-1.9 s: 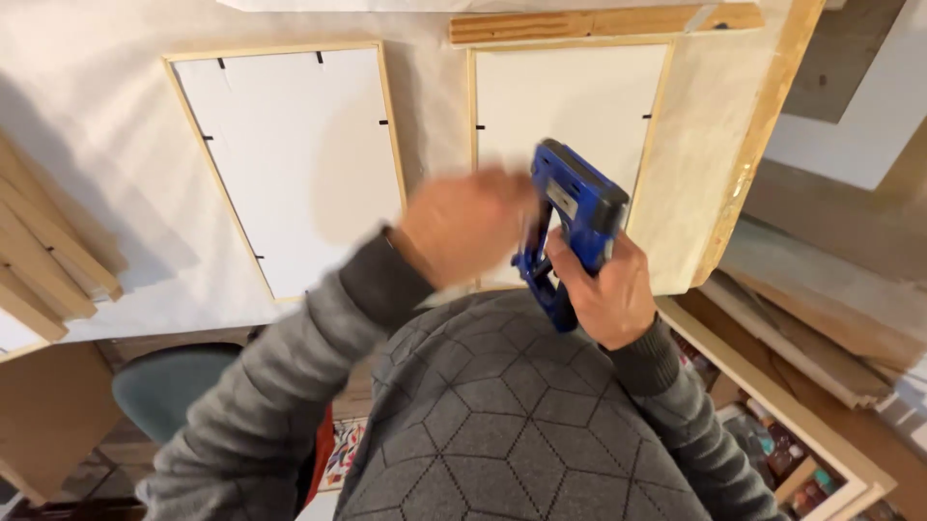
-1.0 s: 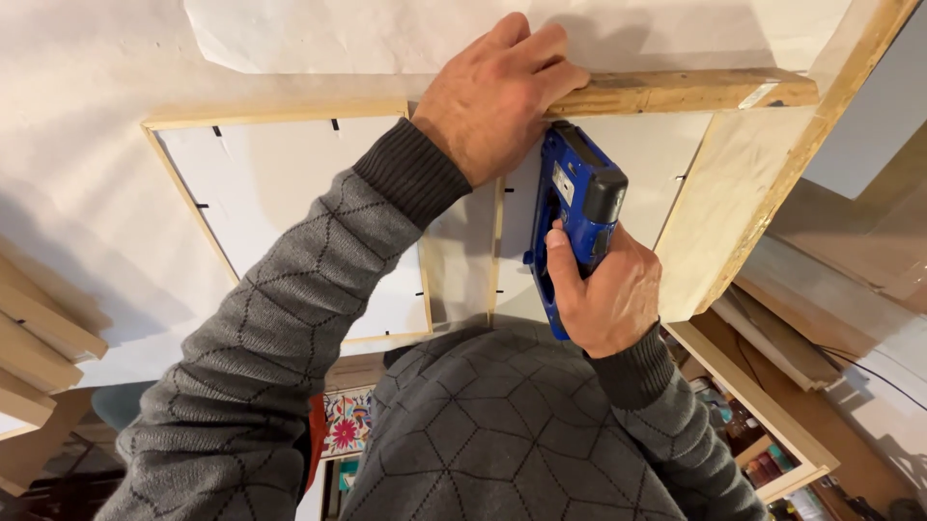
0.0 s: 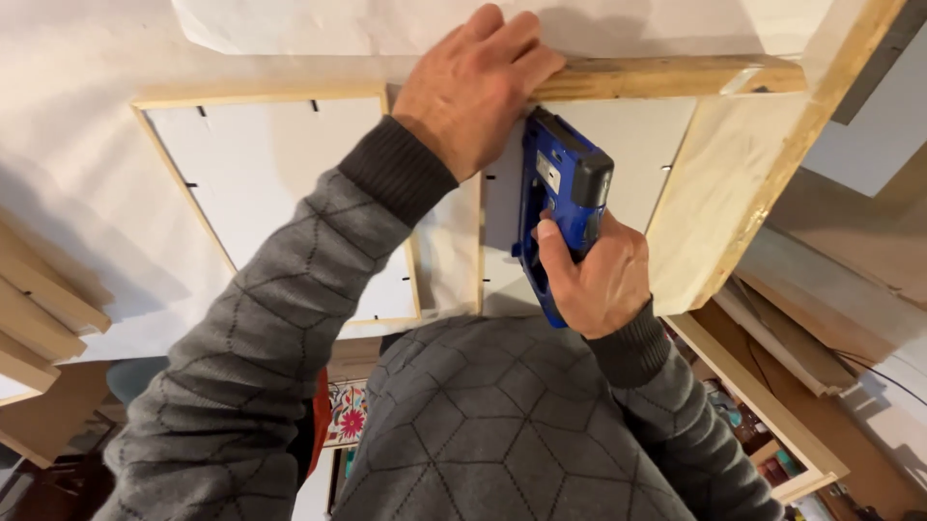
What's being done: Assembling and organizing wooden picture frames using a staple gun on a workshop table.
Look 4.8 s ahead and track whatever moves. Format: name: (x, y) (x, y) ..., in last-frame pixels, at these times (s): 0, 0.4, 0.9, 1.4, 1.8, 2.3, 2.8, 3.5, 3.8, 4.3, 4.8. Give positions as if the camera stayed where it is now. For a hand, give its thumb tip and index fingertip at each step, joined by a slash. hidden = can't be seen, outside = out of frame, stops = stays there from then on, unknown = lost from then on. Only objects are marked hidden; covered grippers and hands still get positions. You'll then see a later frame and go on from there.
blue staple gun: (562, 203) (663, 210) (654, 199) (656, 203) (705, 294) (679, 325) (634, 355) (532, 324) (526, 322) (522, 302) (566, 328)
paint-stained wooden block: (623, 78) (632, 85) (622, 86) (624, 82) (552, 191) (483, 362) (523, 329) (514, 341) stops
left hand: (518, 90)/(547, 63) (621, 98)/(646, 69) (630, 87)/(646, 73) (630, 83)/(640, 72) (532, 218)/(572, 168) (493, 350)/(441, 339) (547, 339)/(473, 319) (499, 344)/(493, 332) (498, 341)/(492, 330) (497, 341)/(490, 331) (528, 349)/(522, 336)
right hand: (547, 229)/(557, 221) (644, 228)/(650, 216) (631, 219)/(642, 215) (632, 215)/(640, 221) (701, 287)/(683, 277) (677, 318)/(668, 303) (650, 357)/(633, 324) (552, 308)/(540, 294) (546, 302)/(532, 290) (542, 283)/(533, 270) (590, 318)/(580, 299)

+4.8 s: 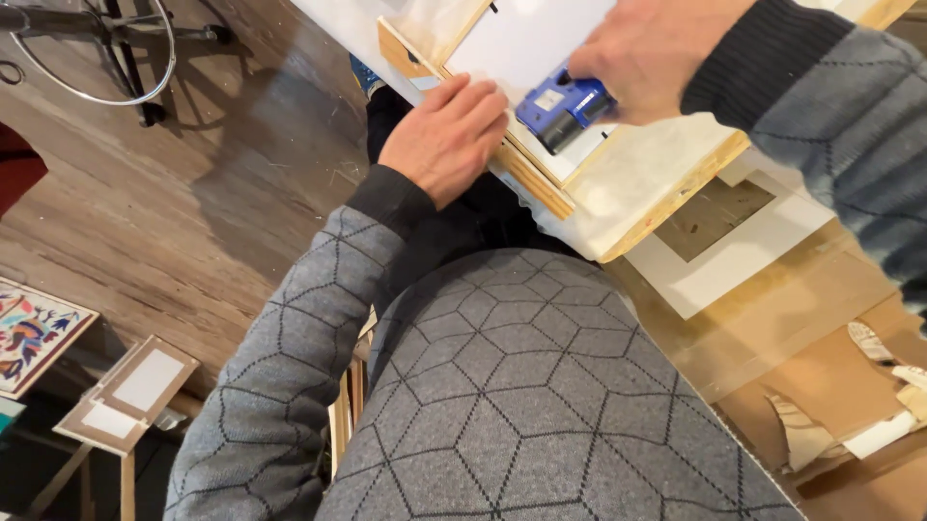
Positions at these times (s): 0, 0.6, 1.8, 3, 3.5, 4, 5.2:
blue staple gun: (571, 104) (590, 136) (721, 167) outside outside stops
paint-stained wooden block: (477, 120) (477, 119) outside outside outside outside outside
left hand: (487, 138)/(497, 111) (518, 162)/(524, 143) outside outside outside outside (539, 22)/outside
right hand: (593, 120)/(601, 85) (615, 150)/(621, 119) (738, 148)/(714, 148) outside outside outside (654, 123)/(694, 103)

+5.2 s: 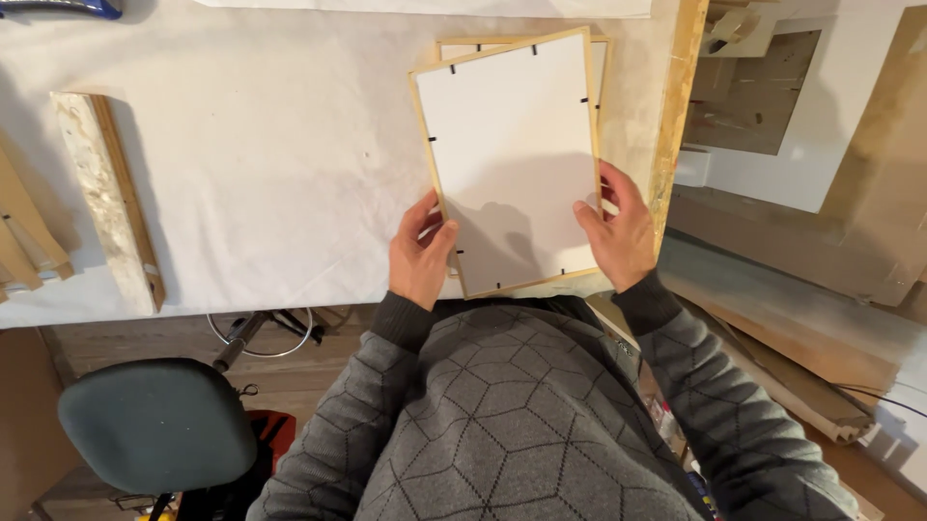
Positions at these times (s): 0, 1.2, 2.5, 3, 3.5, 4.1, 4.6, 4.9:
white-backed wooden picture frame: (513, 165) (300, 278) stops
stack of wooden picture frames: (23, 239) (23, 239) (5, 175) (34, 238) (90, 298) (97, 302) (38, 287) (171, 212)
left hand: (450, 224)/(435, 191) outside outside outside outside outside/(1, 349) outside (1, 333)/(72, 280)
right hand: (577, 205)/(598, 163) (135, 260)/(155, 201) outside/(3, 155) outside/(25, 207) outside/(56, 243) outside/(47, 260) outside/(35, 246) (189, 311)/(257, 221)

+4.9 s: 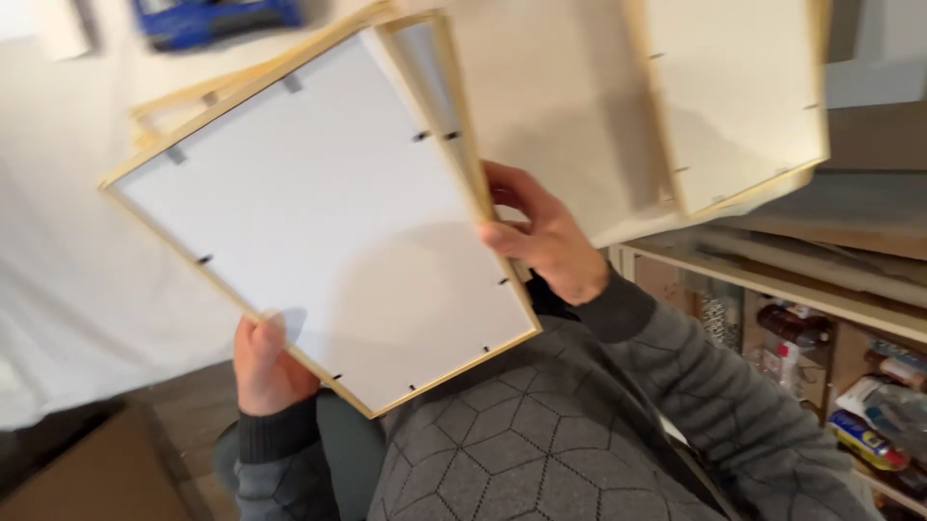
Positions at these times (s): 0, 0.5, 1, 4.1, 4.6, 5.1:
stack of wooden picture frames: (330, 217) (772, 91) (780, 74) (697, 98) stops
white-backed wooden picture frame: hidden hidden hidden hidden outside (806, 123)
left hand: (264, 330)/(289, 281) (691, 135)/(655, 112) (712, 111)/(659, 106) (339, 250)/(275, 217) (324, 245)/(261, 202) (318, 254)/(262, 206)
right hand: (486, 240)/(477, 169) (901, 100)/(836, 99) (907, 62)/(835, 66) unknown

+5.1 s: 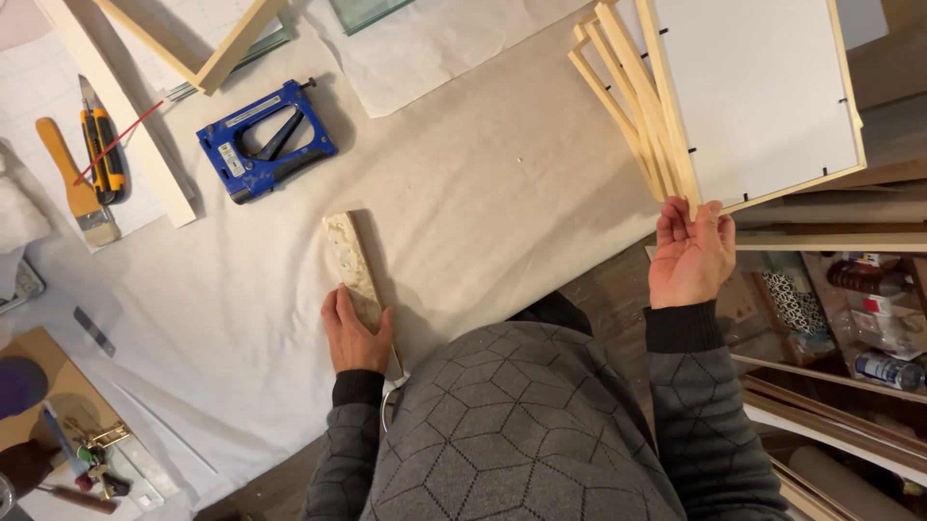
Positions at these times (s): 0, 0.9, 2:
paint-stained wooden block: (359, 289) (361, 282) (210, 356)
white-backed wooden picture frame: (756, 87) (753, 55) (753, 55)
left hand: (390, 311)/(339, 284) (389, 307)/(341, 288) (246, 373)/(200, 379)
right hand: (719, 203)/(703, 207) outside (535, 149)/(531, 120)

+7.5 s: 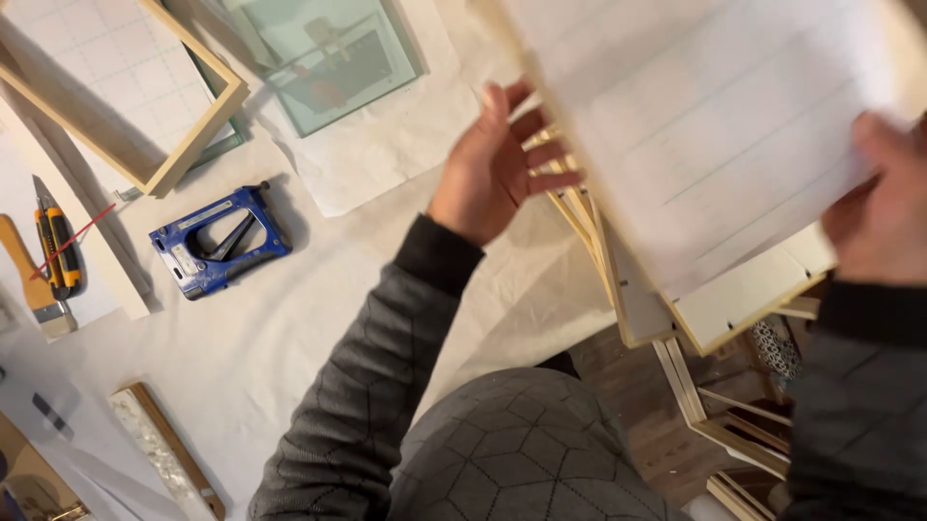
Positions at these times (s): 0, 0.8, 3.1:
stack of grid-printed sheets: (710, 123) (395, 457) (736, 158)
left hand: (492, 92)/(548, 97) (362, 422)/(342, 409) (427, 22)/outside
right hand: (851, 147)/(856, 108) (446, 389)/(446, 374) unknown

